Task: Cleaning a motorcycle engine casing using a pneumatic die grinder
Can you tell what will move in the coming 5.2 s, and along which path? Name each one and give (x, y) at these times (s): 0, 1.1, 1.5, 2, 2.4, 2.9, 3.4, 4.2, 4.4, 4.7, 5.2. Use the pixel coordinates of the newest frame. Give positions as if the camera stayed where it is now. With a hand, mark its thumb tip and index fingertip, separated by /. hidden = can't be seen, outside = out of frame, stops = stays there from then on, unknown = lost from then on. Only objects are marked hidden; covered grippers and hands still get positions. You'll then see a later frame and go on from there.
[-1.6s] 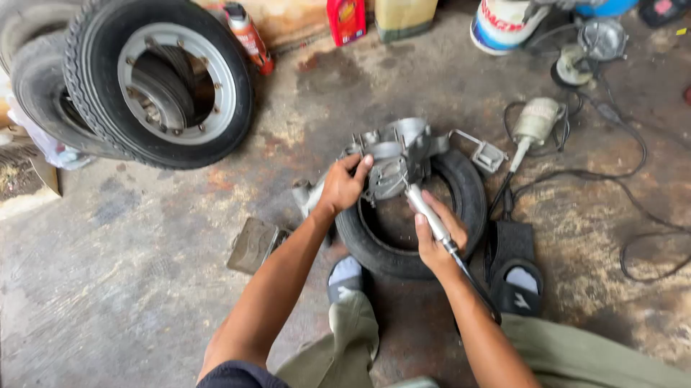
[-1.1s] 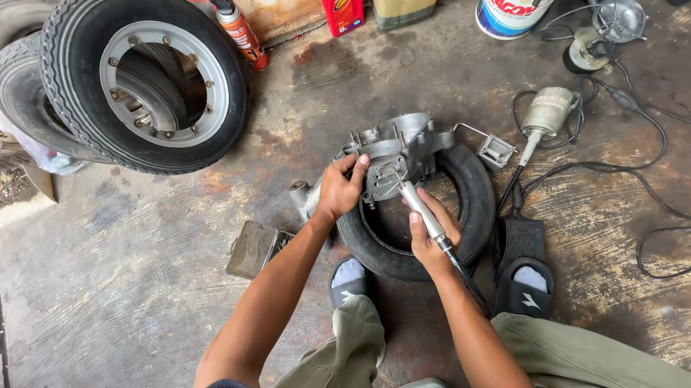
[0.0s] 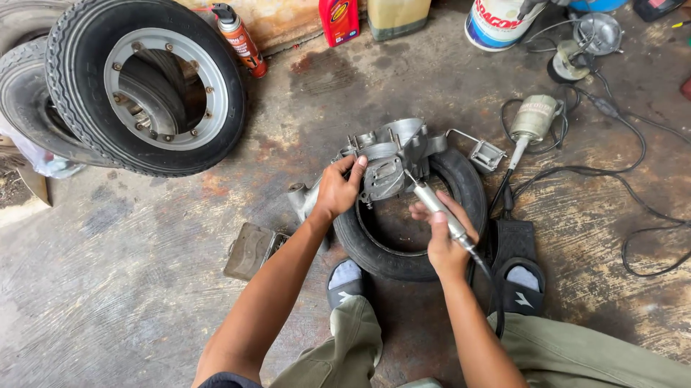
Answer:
silver die grinder handpiece: (441, 211) (414, 213) (412, 214) (411, 214) stops
right hand: (439, 212)/(438, 192) (406, 215)/(412, 195) (403, 215)/(410, 196) (401, 214)/(408, 195) stops

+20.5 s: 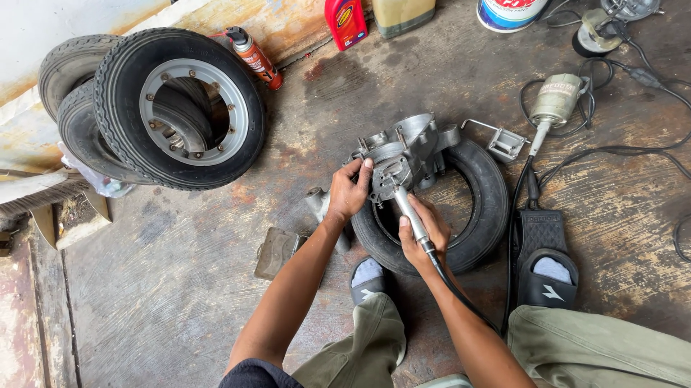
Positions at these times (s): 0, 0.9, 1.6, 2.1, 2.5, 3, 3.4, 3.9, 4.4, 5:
silver die grinder handpiece: (412, 216) (412, 216) (469, 204) (453, 227) (451, 231) (426, 199) (401, 205) (433, 200) (436, 216) (418, 218)
left hand: (369, 162)/(368, 180) (368, 163)/(368, 180) (369, 165)/(368, 183) (367, 167)/(369, 180) (364, 166)/(366, 165) (403, 205)/(395, 184) (410, 201)/(402, 190) (376, 178)/(353, 159) (395, 196)/(384, 165) (414, 227)/(365, 178)
right hand: (403, 217)/(408, 200) (403, 217)/(409, 199) (487, 203)/(475, 204) (472, 227)/(458, 231) (466, 230)/(455, 235) (443, 197)/(429, 205) (419, 206)/(409, 236) (427, 197)/(427, 191) (430, 207)/(423, 216) (415, 209)/(408, 230)

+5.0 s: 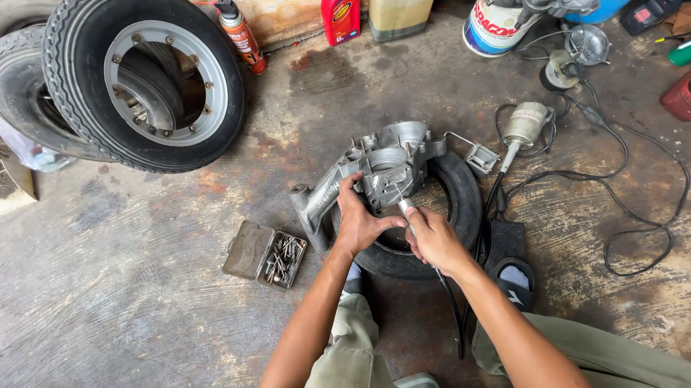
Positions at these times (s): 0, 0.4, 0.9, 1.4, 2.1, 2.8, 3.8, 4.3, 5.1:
left hand: (407, 227)/(360, 176) (405, 223)/(361, 177) (404, 221)/(362, 177) (404, 220)/(363, 178) (403, 219)/(363, 178) (401, 216)/(363, 177) stops
right hand: (412, 210)/(403, 230) (412, 209)/(404, 230) (408, 207)/(402, 226) (409, 207)/(403, 227) (405, 207)/(402, 225) (401, 206)/(402, 221) stops

